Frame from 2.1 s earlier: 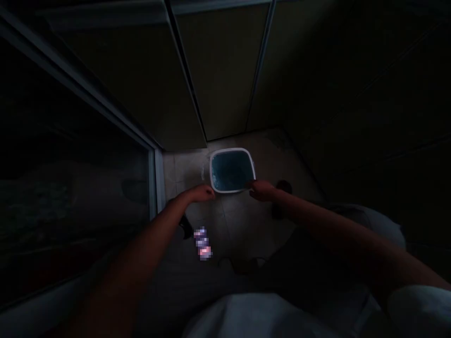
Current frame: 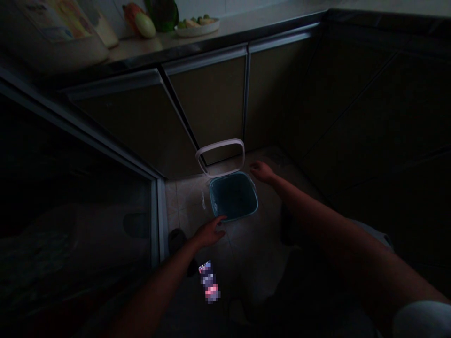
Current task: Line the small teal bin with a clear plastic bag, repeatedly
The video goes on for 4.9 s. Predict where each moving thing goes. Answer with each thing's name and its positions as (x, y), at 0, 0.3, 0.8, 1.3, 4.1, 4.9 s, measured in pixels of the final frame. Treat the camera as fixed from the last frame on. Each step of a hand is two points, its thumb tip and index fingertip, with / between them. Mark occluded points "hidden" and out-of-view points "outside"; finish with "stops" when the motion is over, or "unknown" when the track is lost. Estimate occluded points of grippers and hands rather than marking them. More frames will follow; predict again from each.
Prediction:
clear plastic bag: (233, 196) (233, 196) (232, 197) (231, 213) (235, 234) (226, 242)
left hand: (224, 232)/(226, 219) (203, 205)/(200, 203) (205, 195)/(204, 201) (192, 207)/(194, 210) unknown
right hand: (251, 171)/(250, 167) (259, 189)/(257, 193) (255, 178)/(256, 183) (261, 183)/(268, 191) (270, 200)/(272, 197) (241, 155)/(242, 145)

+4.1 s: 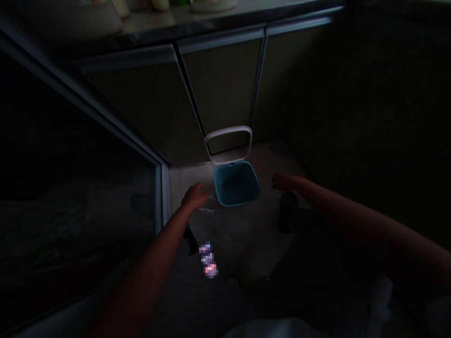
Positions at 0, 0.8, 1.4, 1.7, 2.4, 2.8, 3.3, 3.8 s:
white hinged bin rim: (229, 145) (228, 146) (237, 177) (236, 183) stops
clear plastic bag: (236, 218) (229, 222) (238, 224) (240, 225) (243, 224) (241, 223) (240, 227) (233, 244)
right hand: (273, 188)/(274, 186) (249, 142)/(250, 133) (259, 183)/(256, 173) (267, 191)/(260, 174) (277, 191)/(274, 183) (277, 190)/(274, 186) (270, 184)/(272, 181) (278, 173)/(285, 186)

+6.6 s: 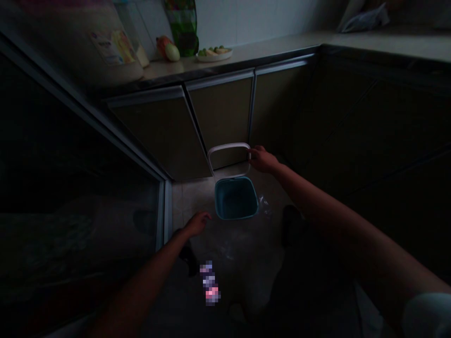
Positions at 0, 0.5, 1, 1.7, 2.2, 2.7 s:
clear plastic bag: (236, 239) (236, 241) (236, 242) (238, 252) (241, 268) (246, 290)
left hand: (205, 220)/(211, 219) (205, 221)/(211, 218) (209, 223)/(212, 218) (211, 214)/(214, 208) unknown
right hand: (249, 161)/(248, 150) (251, 163)/(250, 150) (253, 195)/(265, 201) (270, 213)/(268, 223) unknown

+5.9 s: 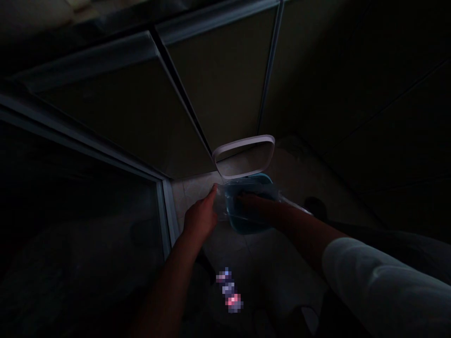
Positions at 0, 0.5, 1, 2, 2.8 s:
clear plastic bag: (245, 203) (250, 202) (251, 206) (254, 209) (251, 205)
left hand: (211, 214)/(215, 185) (215, 210)/(218, 186) (208, 214)/(207, 191) (224, 209)/(224, 201) (220, 191)/(223, 194)

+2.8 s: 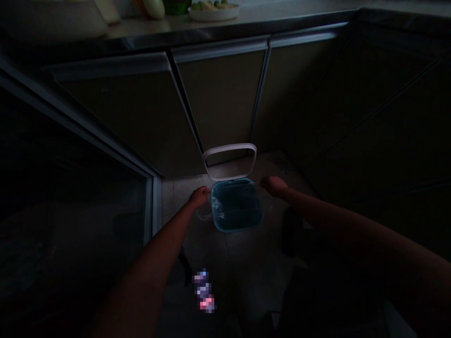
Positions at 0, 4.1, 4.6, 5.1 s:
left hand: (208, 190)/(210, 193) (208, 230)/(204, 231) (210, 228)/(208, 227) (207, 192)/(209, 188)
right hand: (262, 185)/(262, 185) (260, 221)/(261, 213) (255, 217)/(261, 209) (263, 189)/(263, 184)

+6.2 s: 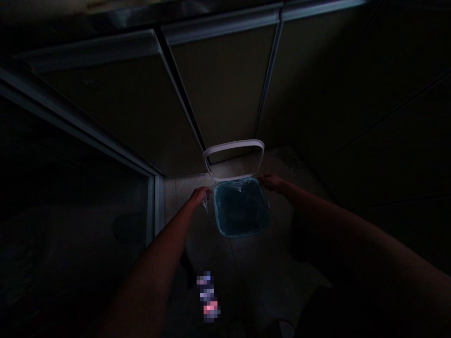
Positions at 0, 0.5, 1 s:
left hand: (208, 189)/(211, 192) (210, 188)/(212, 187) (201, 171)/(206, 170)
right hand: (258, 177)/(259, 181) (257, 180)/(257, 180) (271, 165)/(265, 162)

